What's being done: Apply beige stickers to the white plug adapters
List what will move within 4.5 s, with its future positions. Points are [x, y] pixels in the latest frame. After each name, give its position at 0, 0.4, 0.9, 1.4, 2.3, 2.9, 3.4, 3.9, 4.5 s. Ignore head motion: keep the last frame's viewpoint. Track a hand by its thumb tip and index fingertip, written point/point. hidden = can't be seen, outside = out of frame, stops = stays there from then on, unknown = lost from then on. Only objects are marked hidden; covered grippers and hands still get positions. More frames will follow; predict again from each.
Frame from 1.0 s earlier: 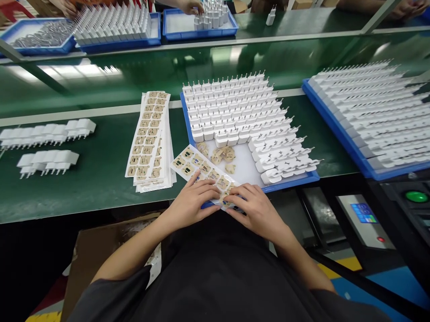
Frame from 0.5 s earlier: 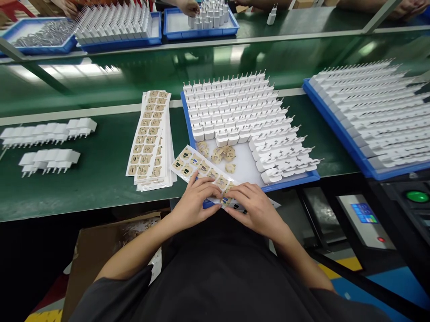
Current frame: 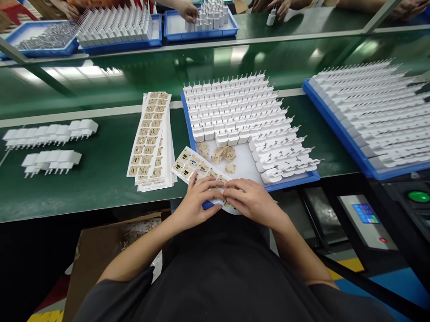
white plug adapter: [222, 140] [222, 140] [222, 140] [222, 140] [211, 147] [214, 170] [216, 177] stops
beige sticker: hidden [229, 193] [229, 190] [229, 184] [223, 170] [221, 186] [224, 180] stops
left hand: [220, 205]/[224, 201] [220, 204]/[223, 196] [221, 199]/[224, 188] [220, 197]/[226, 186] [214, 153]/[204, 142] [209, 178]/[212, 163] [217, 186]/[217, 166] [217, 188]/[220, 167] [218, 188]/[221, 169]
right hand: [228, 200]/[223, 197] [232, 198]/[231, 198] [233, 191]/[231, 190] [235, 184]/[234, 182] [231, 168]/[230, 169] [227, 183]/[226, 184] [233, 180]/[235, 179] [229, 178]/[230, 176] [225, 177]/[228, 177]

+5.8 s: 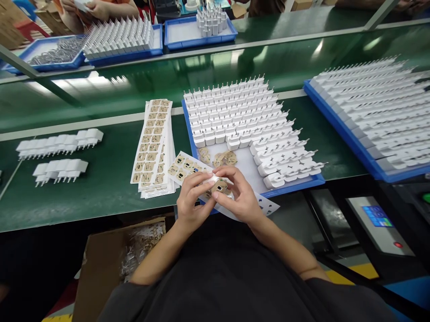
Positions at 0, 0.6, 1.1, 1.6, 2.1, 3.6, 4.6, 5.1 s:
sticker backing sheet: [220, 186] [220, 186] [220, 186] [218, 192] [215, 190] [219, 176] stops
white plug adapter: [216, 184] [214, 188] [201, 189] [83, 164] [69, 167] [72, 167] stops
white plug adapter: [233, 143] [233, 143] [233, 143] [233, 143] [233, 143] [234, 138] [214, 187] [215, 191]
beige sticker: [220, 188] [218, 194] [209, 196] hidden hidden hidden hidden hidden
beige sticker: hidden hidden hidden hidden [224, 188] [226, 194] [216, 210] [220, 192]
left hand: [216, 191]/[212, 184] [219, 194]/[216, 192] [209, 197]/[203, 181] [108, 158]/[102, 152] [90, 154]/[75, 150] [237, 146]/[235, 137] [217, 196]/[214, 173] [221, 202]/[216, 183]
right hand: [216, 192]/[217, 177] [221, 186]/[219, 185] [218, 199]/[214, 201] [226, 170]/[224, 165] [226, 184]/[222, 180] [235, 191]/[230, 192] [225, 201]/[224, 200] [226, 185]/[226, 185]

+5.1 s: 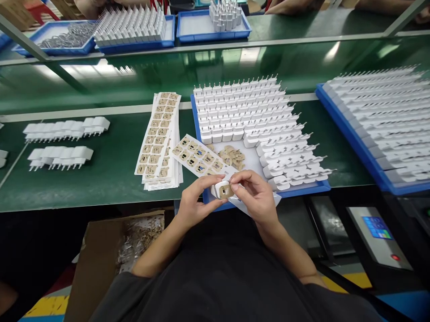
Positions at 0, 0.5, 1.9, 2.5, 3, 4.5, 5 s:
white plug adapter: [220, 189] [219, 189] [217, 189] [214, 193] [212, 194] [215, 197] [215, 198]
beige sticker: [226, 191] [222, 190] [219, 195] [216, 195] [216, 199] [220, 206] [221, 206]
left hand: [225, 200]/[222, 181] [224, 199]/[222, 181] [225, 196]/[219, 192] [222, 202]/[213, 190] [221, 200]/[217, 195] [225, 207]/[217, 205] [222, 206]/[220, 208]
right hand: [233, 184]/[232, 184] [229, 185]/[229, 184] [224, 187]/[225, 186] [225, 191]/[220, 192] [221, 194]/[221, 190] [228, 206]/[225, 207] [227, 198]/[228, 199]

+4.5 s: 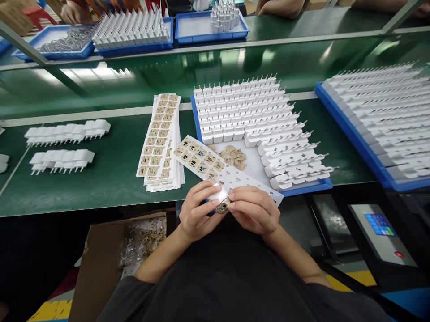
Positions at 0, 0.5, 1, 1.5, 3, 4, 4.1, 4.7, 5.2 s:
sticker backing sheet: [226, 174] [226, 174] [226, 174] [226, 174] [226, 181] [221, 192] [221, 191] [235, 182] [235, 182]
white plug adapter: [220, 197] [220, 198] [215, 193] [212, 192] hidden [89, 156] stops
white plug adapter: [251, 140] [251, 140] [251, 140] [251, 140] [251, 140] [251, 140] [251, 140] [254, 139] [233, 166]
beige sticker: [223, 206] [224, 206] [216, 195] [221, 214] hidden hidden hidden hidden hidden
beige sticker: hidden hidden hidden hidden hidden [228, 204] [228, 202] [238, 213] [238, 203]
left hand: [228, 207]/[221, 205] [225, 206]/[223, 208] [222, 201]/[213, 194] [219, 200]/[207, 189] [119, 150]/[106, 142] [222, 212]/[229, 192] [220, 203]/[230, 189] [252, 150]/[253, 133] [231, 171]/[225, 156]
right hand: [231, 206]/[229, 207] [231, 198]/[231, 198] [231, 204]/[229, 205] [231, 217]/[229, 218] [248, 202]/[240, 196] [229, 206]/[228, 203] [230, 202]/[230, 203] [244, 209]/[243, 210] [244, 200]/[244, 202]

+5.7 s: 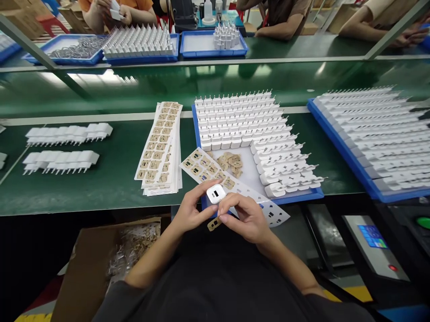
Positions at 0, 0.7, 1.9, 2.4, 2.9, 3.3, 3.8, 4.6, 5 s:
sticker backing sheet: [232, 187] [232, 187] [232, 187] [232, 187] [232, 187] [232, 187] [233, 194] [224, 197] [224, 200]
white plug adapter: [216, 193] [218, 197] [216, 195] [215, 198] [215, 200] [200, 189] [105, 158] hidden hidden
beige sticker: [214, 224] [223, 198] [218, 197] [218, 205] [216, 205] [236, 181] hidden hidden hidden
left hand: [217, 206]/[219, 183] [222, 208]/[221, 188] [218, 208]/[215, 191] [221, 207]/[219, 201] [220, 211]/[214, 198] [203, 199]/[196, 183] [116, 159]/[106, 153] [192, 178]/[196, 170] [231, 221]/[235, 198]
right hand: [221, 216]/[222, 216] [230, 192]/[231, 193] [219, 200]/[225, 185] [220, 197]/[221, 195] [221, 196]/[219, 192] [240, 181]/[237, 173] [235, 167]/[234, 159] [238, 212]/[229, 205] [242, 203]/[239, 196]

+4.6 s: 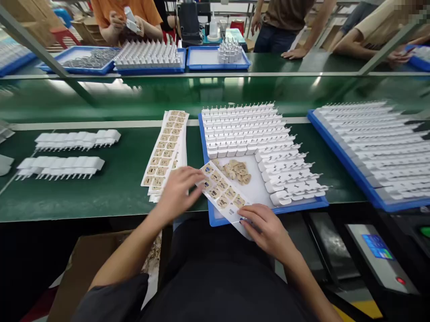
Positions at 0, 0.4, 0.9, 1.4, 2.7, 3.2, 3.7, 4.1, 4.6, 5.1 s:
sticker backing sheet: [232, 205] [231, 208] [231, 208] [230, 207] [240, 197] stops
white plug adapter: [277, 198] [277, 198] [277, 198] [277, 198] [274, 188] [227, 199] [231, 194] [233, 196] [228, 199] [227, 199]
beige sticker: hidden [243, 211] [241, 209] [238, 207] [254, 238] [230, 225] [236, 214] [239, 206] [234, 200] [230, 200]
left hand: [201, 185]/[204, 177] [238, 229]/[242, 206] [236, 223]/[240, 198] [236, 221]/[239, 196] [272, 194]/[276, 185] [231, 208]/[222, 193] [235, 205]/[232, 182] [235, 208]/[234, 187] [230, 208]/[224, 192] [229, 207]/[226, 191]
right hand: [246, 220]/[237, 213] [249, 211]/[245, 204] [245, 207]/[243, 206] [240, 202]/[239, 203] [259, 237]/[257, 239] [236, 217]/[236, 217] [243, 206]/[242, 207] [246, 200]/[245, 201] [241, 192]/[241, 192] [237, 195]/[237, 194]

